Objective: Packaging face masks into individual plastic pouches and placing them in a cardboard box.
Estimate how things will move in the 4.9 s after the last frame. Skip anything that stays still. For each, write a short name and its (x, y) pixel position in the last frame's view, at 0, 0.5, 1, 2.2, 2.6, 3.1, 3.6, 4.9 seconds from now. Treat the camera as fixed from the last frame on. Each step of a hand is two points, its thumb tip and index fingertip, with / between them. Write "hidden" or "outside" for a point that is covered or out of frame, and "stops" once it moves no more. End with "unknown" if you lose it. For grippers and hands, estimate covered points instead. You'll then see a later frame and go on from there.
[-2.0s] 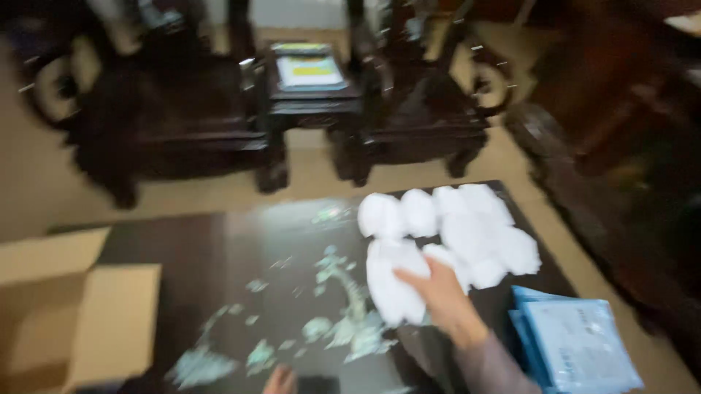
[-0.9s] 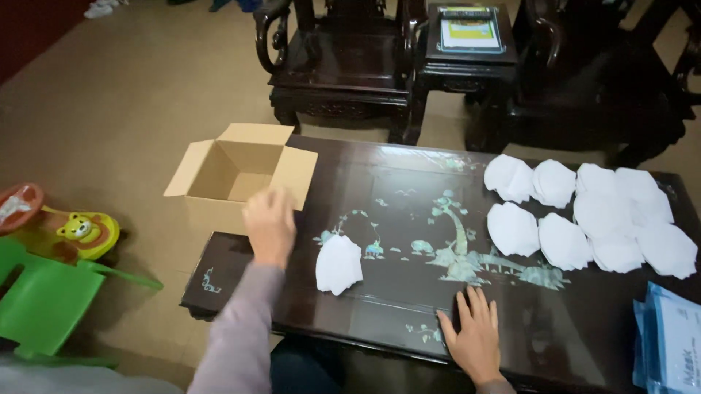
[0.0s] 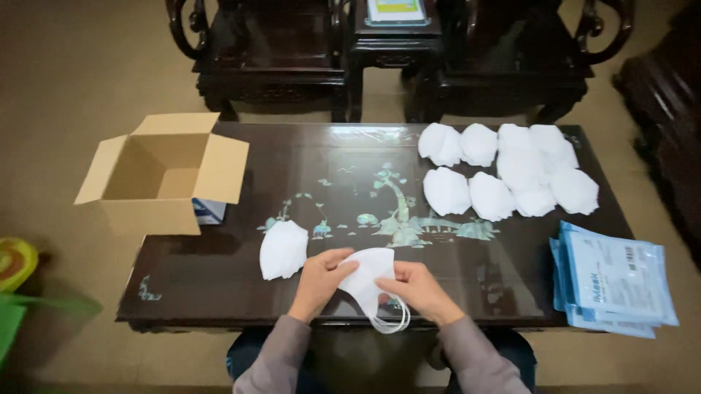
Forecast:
blue plastic mask pouch: (619, 278) (619, 278) (619, 278) (410, 260) (417, 263) (407, 279) (420, 280) (484, 274)
white folded face mask: (368, 277) (378, 274) (367, 276) (356, 289) (379, 291) (389, 276) hidden hidden
left hand: (355, 262)/(353, 258) (371, 285)/(370, 276) (362, 289)/(368, 278) (355, 282)/(357, 282) (375, 293)/(364, 300) (390, 274)/(397, 272) (392, 271)/(384, 274) (236, 264)/(217, 263)
right hand: (377, 280)/(372, 269) (391, 281)/(388, 273) (427, 277)/(422, 262) (392, 298)/(397, 291) (402, 290)/(407, 298) (396, 303)/(398, 290) (406, 292)/(407, 271) (385, 299)/(387, 273)

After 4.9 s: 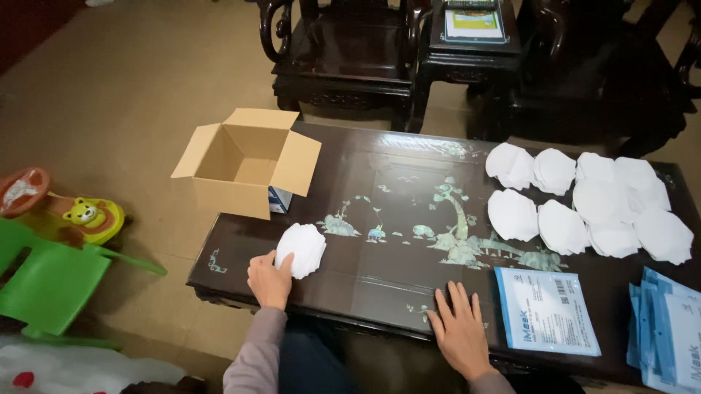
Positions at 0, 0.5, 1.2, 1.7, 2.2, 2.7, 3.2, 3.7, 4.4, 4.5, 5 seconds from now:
blue plastic mask pouch: (545, 311) (545, 311) (545, 311) (545, 311) (545, 311) (546, 311) (534, 307) (514, 308) (478, 303) (477, 302) (516, 304)
white folded face mask: (299, 250) (303, 248) (418, 282) (424, 277) (420, 296) (439, 309) (489, 313) (473, 311) hidden hidden hidden
left hand: (291, 255)/(274, 251) (295, 256)/(278, 250) (407, 275)/(400, 266) (418, 291)/(419, 282) (406, 282)/(423, 285) (436, 299)/(441, 302) (484, 305)/(487, 312) (474, 307)/(458, 313) (465, 295)/(463, 300) (464, 295)/(452, 303) (398, 276)/(397, 269)
right hand: (431, 316)/(437, 291) (430, 315)/(437, 292) (427, 289)/(426, 296) (433, 297)/(431, 291) (440, 295)/(442, 290) (507, 318)/(521, 315) (497, 327)/(501, 320) (480, 325)/(487, 318) (487, 324)/(496, 308) (481, 319)/(491, 299) (501, 312)/(509, 293)

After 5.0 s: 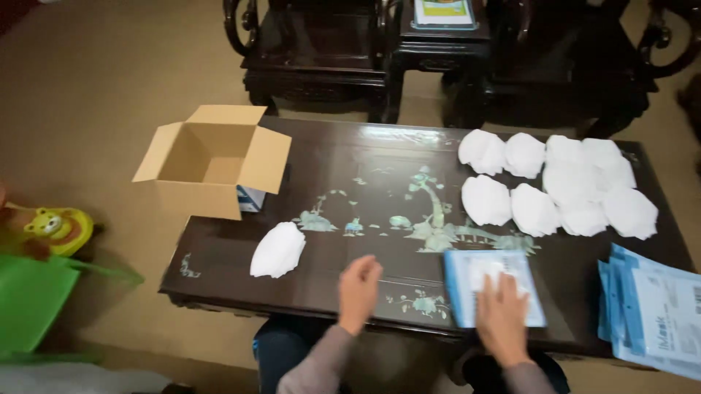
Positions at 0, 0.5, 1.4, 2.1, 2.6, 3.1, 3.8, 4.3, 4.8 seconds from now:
blue plastic mask pouch: (493, 288) (523, 290) (523, 290) (523, 290) (523, 291) (511, 290) (479, 292) (452, 285) (457, 288)
white folded face mask: hidden (279, 247) (403, 262) (400, 289) (397, 286) (448, 298) (451, 296) hidden hidden
left hand: (376, 268)/(375, 261) (271, 256)/(252, 249) (401, 275)/(396, 273) (389, 280)/(393, 270) (393, 281)/(398, 280) (443, 291)/(445, 298) (449, 284)/(445, 302) (438, 282)/(430, 292) (420, 281)/(409, 281)
right hand: (478, 297)/(486, 277) (434, 310)/(437, 285) (412, 270)/(412, 279) (416, 280)/(417, 272) (483, 286)/(491, 276) (480, 304)/(485, 303) (452, 307)/(458, 306) (459, 307)/(466, 289) (446, 296)/(454, 277)

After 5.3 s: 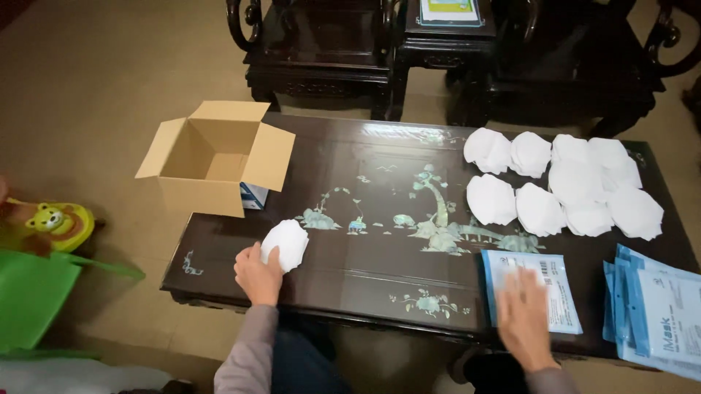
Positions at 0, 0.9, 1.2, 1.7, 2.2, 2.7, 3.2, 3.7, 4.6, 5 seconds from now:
blue plastic mask pouch: (531, 291) (531, 291) (531, 291) (531, 291) (531, 291) (531, 291) (522, 291) (494, 290) (463, 292) (505, 290)
white folded face mask: (284, 245) (285, 245) (329, 254) (410, 266) (406, 291) (403, 284) (429, 293) (454, 300) hidden hidden
left hand: (277, 250)/(259, 244) (270, 255)/(266, 253) (321, 263)/(319, 261) (403, 274)/(401, 271) (402, 289)/(400, 273) (401, 278)/(406, 279) (426, 285)/(429, 289) (452, 296)/(445, 308) (445, 280)/(444, 291) (371, 261)/(365, 249)
right hand: (497, 299)/(504, 281) (434, 305)/(438, 281) (429, 290)/(440, 258) (417, 273)/(419, 282) (424, 278)/(422, 272) (477, 282)/(483, 272) (486, 296)/(493, 301) (472, 300)/(472, 299) (456, 302)/(467, 281) (492, 298)/(499, 278)

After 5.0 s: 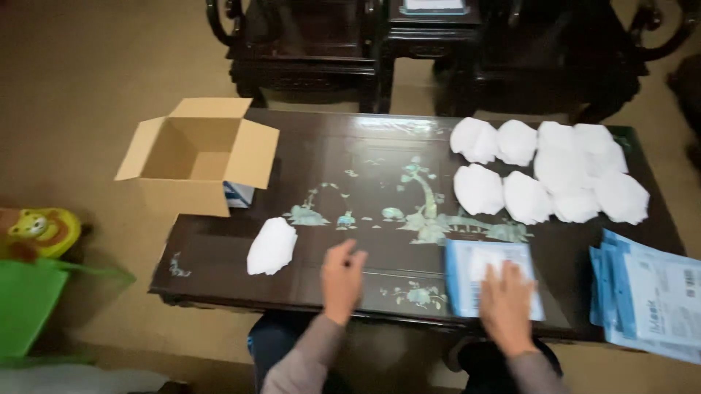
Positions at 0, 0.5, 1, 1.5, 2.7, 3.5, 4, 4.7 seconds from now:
blue plastic mask pouch: (493, 279) (510, 280) (510, 280) (510, 280) (510, 280) (502, 279) (486, 281) (455, 283)
white folded face mask: hidden (272, 244) (273, 242) (375, 267) (390, 279) (459, 285) (454, 285) hidden
left hand: (359, 255)/(353, 244) (270, 254)/(249, 249) (268, 253)/(259, 256) (364, 254)/(360, 249) (390, 275)/(394, 273) (455, 281)/(454, 288) (455, 279)/(440, 289) (444, 273)/(439, 278)
right hand: (481, 287)/(487, 268) (422, 302)/(422, 278) (421, 303)/(424, 279) (390, 276)/(390, 269) (448, 274)/(453, 263) (477, 300)/(478, 295) (465, 296)/(467, 298) (451, 295)/(458, 270)

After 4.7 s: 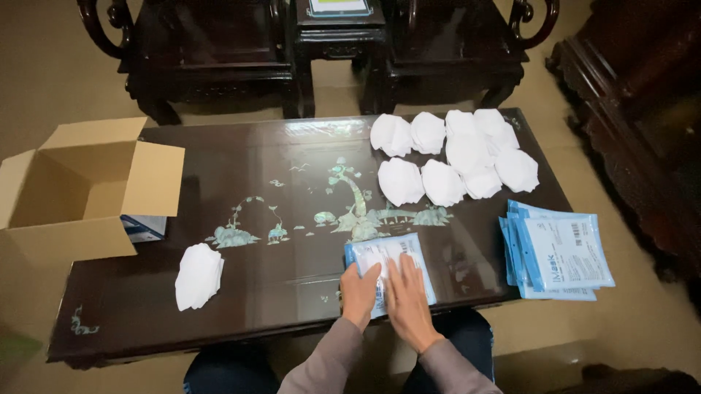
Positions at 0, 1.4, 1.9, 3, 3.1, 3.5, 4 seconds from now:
blue plastic mask pouch: (389, 274) (436, 260) stops
white folded face mask: hidden (197, 273) (283, 281) (344, 263) (344, 275) (338, 285) (358, 287)
left hand: (377, 266)/(374, 272) (182, 289)/(180, 284) (259, 278)/(260, 273) (341, 278)/(341, 272) (340, 282)/(340, 273) (311, 273)/(338, 269) (356, 279)/(359, 280)
right hand: (387, 286)/(390, 261) (360, 296)/(357, 272) (340, 286)/(338, 256) (350, 279)/(352, 275) (355, 274)/(354, 273) (355, 276)/(358, 269) (407, 273)/(420, 264)

